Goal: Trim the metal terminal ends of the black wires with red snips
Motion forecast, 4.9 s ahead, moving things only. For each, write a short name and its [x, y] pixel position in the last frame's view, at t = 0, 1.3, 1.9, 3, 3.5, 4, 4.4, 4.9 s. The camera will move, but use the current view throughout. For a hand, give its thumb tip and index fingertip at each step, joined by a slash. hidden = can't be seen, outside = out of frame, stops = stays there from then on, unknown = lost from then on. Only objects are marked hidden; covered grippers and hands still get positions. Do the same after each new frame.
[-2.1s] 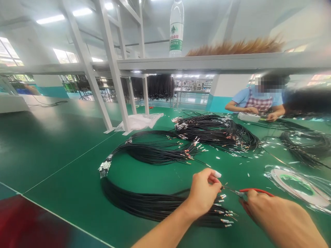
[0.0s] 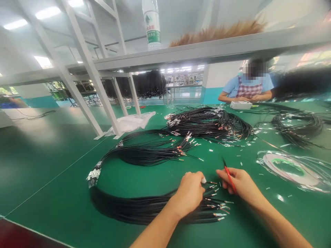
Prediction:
red-handled snips: [230, 178] [224, 185] [226, 185] [219, 191] [217, 190] [219, 191] [220, 188] [216, 173]
black wire with metal terminal: [208, 183] [208, 175] [208, 180] [202, 175] [202, 175] [201, 177] [200, 173] [203, 174]
left hand: [201, 188]/[206, 185] [208, 178]/[205, 180] [209, 181]/[205, 184] [201, 172]/[201, 173] [200, 170]/[202, 174] [202, 171]/[201, 178] [204, 171]/[198, 176] [203, 174]/[202, 172]
right hand: [215, 170]/[223, 181] [213, 177]/[213, 182] [213, 180]/[215, 188] [204, 186]/[215, 198] [202, 187]/[214, 198] [203, 188]/[215, 199] [205, 187]/[216, 198] [201, 171]/[205, 179]

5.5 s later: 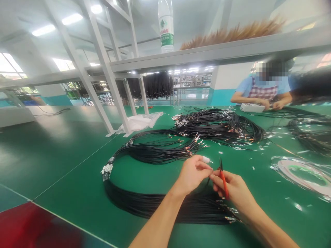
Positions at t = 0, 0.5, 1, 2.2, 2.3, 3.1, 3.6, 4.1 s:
left hand: [213, 173]/[210, 163] [213, 178]/[212, 168] [214, 175]/[212, 166] [215, 173]/[211, 166] [212, 173]/[208, 166] [218, 178]/[215, 167] [203, 168]/[202, 165] [217, 173]/[211, 165]
right hand: [209, 174]/[211, 180] [208, 180]/[212, 186] [208, 177]/[213, 185] [211, 177]/[214, 185] [211, 178]/[214, 185] [208, 182]/[212, 187] [209, 180]/[207, 182] [211, 180]/[210, 184]

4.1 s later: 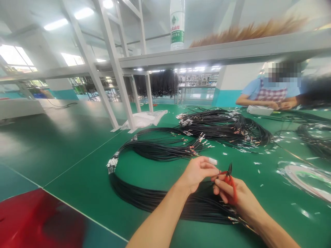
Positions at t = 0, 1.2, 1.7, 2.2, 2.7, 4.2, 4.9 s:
red-handled snips: [230, 180] [269, 236] [269, 237] [266, 216] [262, 180] [261, 180] [250, 183]
black wire with metal terminal: [212, 180] [232, 213] [232, 215] hidden hidden hidden hidden
small bunch of black wires: hidden hidden hidden [221, 182] [214, 182] [213, 180] [208, 175]
left hand: [223, 173]/[216, 165] [238, 214]/[238, 199] [238, 215]/[237, 201] [220, 176]/[218, 173] [210, 188]/[209, 179] [211, 194]/[210, 185] [208, 182]/[206, 177]
right hand: [215, 179]/[214, 183] [258, 241]/outside [258, 242]/[280, 243] [247, 218]/[275, 229] [247, 170]/[244, 181] [246, 170]/[243, 181] [236, 179]/[237, 186]

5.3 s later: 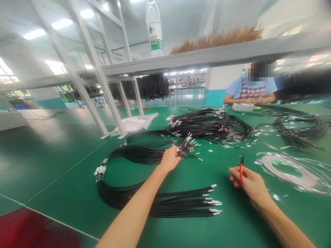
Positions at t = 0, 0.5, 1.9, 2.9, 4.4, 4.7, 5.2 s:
red-handled snips: [241, 172] [238, 172] [227, 171] [222, 178] [216, 187] [218, 187] [220, 169]
small bunch of black wires: [163, 169] [153, 178] stops
black wire with metal terminal: hidden hidden [207, 171] [207, 174] [202, 167] [203, 167] [201, 165]
left hand: [180, 160]/[180, 154] [203, 190]/[206, 183] [205, 173]/[206, 174] [206, 174]/[206, 179] [203, 169]/[201, 173] [203, 167]/[201, 172] [202, 165]/[200, 166]
right hand: [227, 167]/[230, 174] [225, 167]/[229, 175] [214, 169]/[211, 171] [210, 173]/[211, 173] [202, 183]/[210, 195] [203, 183]/[211, 196] [205, 166]/[205, 170]

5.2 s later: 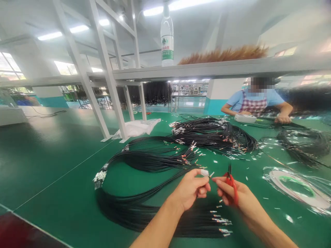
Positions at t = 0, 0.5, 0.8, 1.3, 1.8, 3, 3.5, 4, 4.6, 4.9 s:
red-handled snips: [231, 183] [221, 179] [218, 183] [214, 188] [218, 186] [216, 189] [223, 184] [217, 189] [223, 186] [224, 185]
black wire with metal terminal: [210, 177] [207, 177] [206, 183] [203, 184] [204, 186] [207, 186] [208, 190] [206, 187] [209, 185] [210, 187]
left hand: [213, 178]/[209, 178] [211, 177]/[207, 175] [208, 182]/[204, 173] [206, 182]/[202, 171] [207, 185]/[204, 173] [209, 183]/[206, 172] [204, 180]/[200, 173] [207, 181]/[205, 169] [211, 188]/[208, 173] [212, 188]/[208, 174]
right hand: [215, 178]/[213, 182] [206, 176]/[207, 185] [205, 180]/[207, 188] [201, 185]/[203, 190] [203, 185]/[206, 198] [201, 185]/[208, 194] [208, 181]/[211, 191] [202, 186]/[207, 192] [209, 181]/[210, 181] [210, 180]/[211, 184]

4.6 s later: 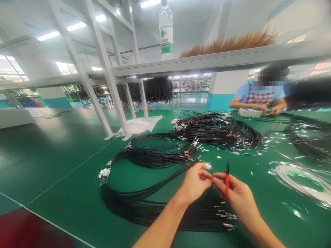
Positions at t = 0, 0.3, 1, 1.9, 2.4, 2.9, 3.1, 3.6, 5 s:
red-handled snips: [227, 182] [228, 181] [225, 183] [228, 184] [232, 201] [232, 200] [232, 195] [230, 193] [249, 184]
black wire with metal terminal: [213, 181] [213, 183] [210, 185] [207, 185] [213, 189] [216, 194] [216, 193] [216, 194] hidden
left hand: [215, 184]/[211, 169] [216, 184]/[212, 170] [211, 176]/[207, 167] [207, 175]/[202, 169] [215, 182]/[211, 176] [219, 186]/[216, 179] [218, 186]/[215, 180] [218, 185]/[214, 180] [220, 192]/[221, 183]
right hand: [213, 177]/[213, 177] [214, 176]/[215, 180] [213, 177]/[213, 184] [217, 177]/[220, 187] [221, 198]/[236, 206] [224, 199]/[234, 205] [225, 197]/[234, 199] [225, 193]/[231, 196] [236, 176]/[242, 190]

